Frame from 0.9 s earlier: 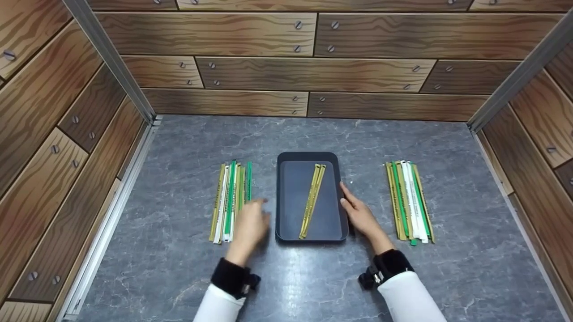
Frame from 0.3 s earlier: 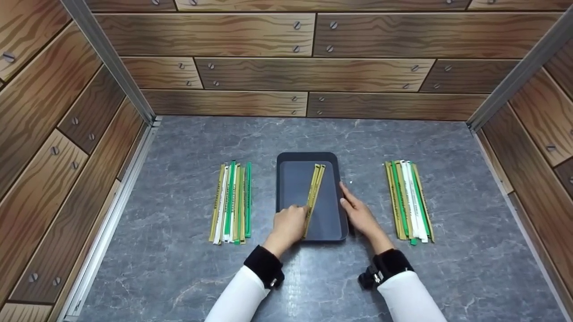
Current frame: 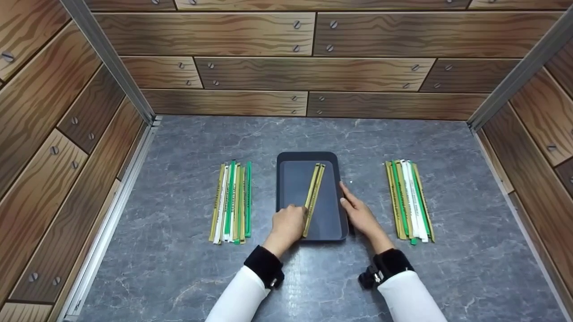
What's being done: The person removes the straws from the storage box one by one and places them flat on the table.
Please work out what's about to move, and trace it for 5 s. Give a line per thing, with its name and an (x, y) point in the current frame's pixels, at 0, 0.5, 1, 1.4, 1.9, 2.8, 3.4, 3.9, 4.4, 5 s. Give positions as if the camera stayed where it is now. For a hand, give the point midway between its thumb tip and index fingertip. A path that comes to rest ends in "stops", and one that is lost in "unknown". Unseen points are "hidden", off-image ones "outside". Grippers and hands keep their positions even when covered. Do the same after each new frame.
yellow paper-wrapped straw: (308, 199) (304, 199) (304, 193) (294, 181) (247, 178) (232, 196) stops
left hand: (311, 221) (308, 217) (307, 213) (295, 201) (254, 198) (237, 215) (249, 207) (311, 208) (323, 217) (310, 221)

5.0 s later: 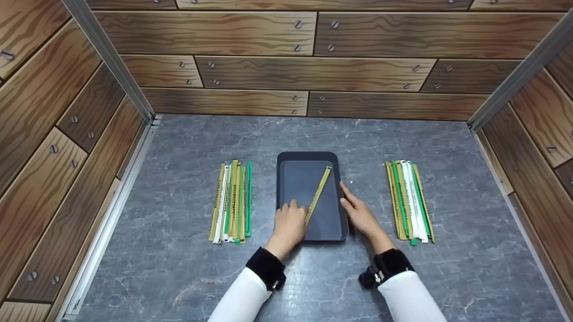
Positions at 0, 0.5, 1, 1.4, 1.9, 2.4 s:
yellow paper-wrapped straw: (314, 200) (311, 201) (311, 200) (311, 193) (279, 184) (242, 191)
left hand: (310, 221) (309, 216) (308, 216) (308, 212) (282, 203) (250, 208)

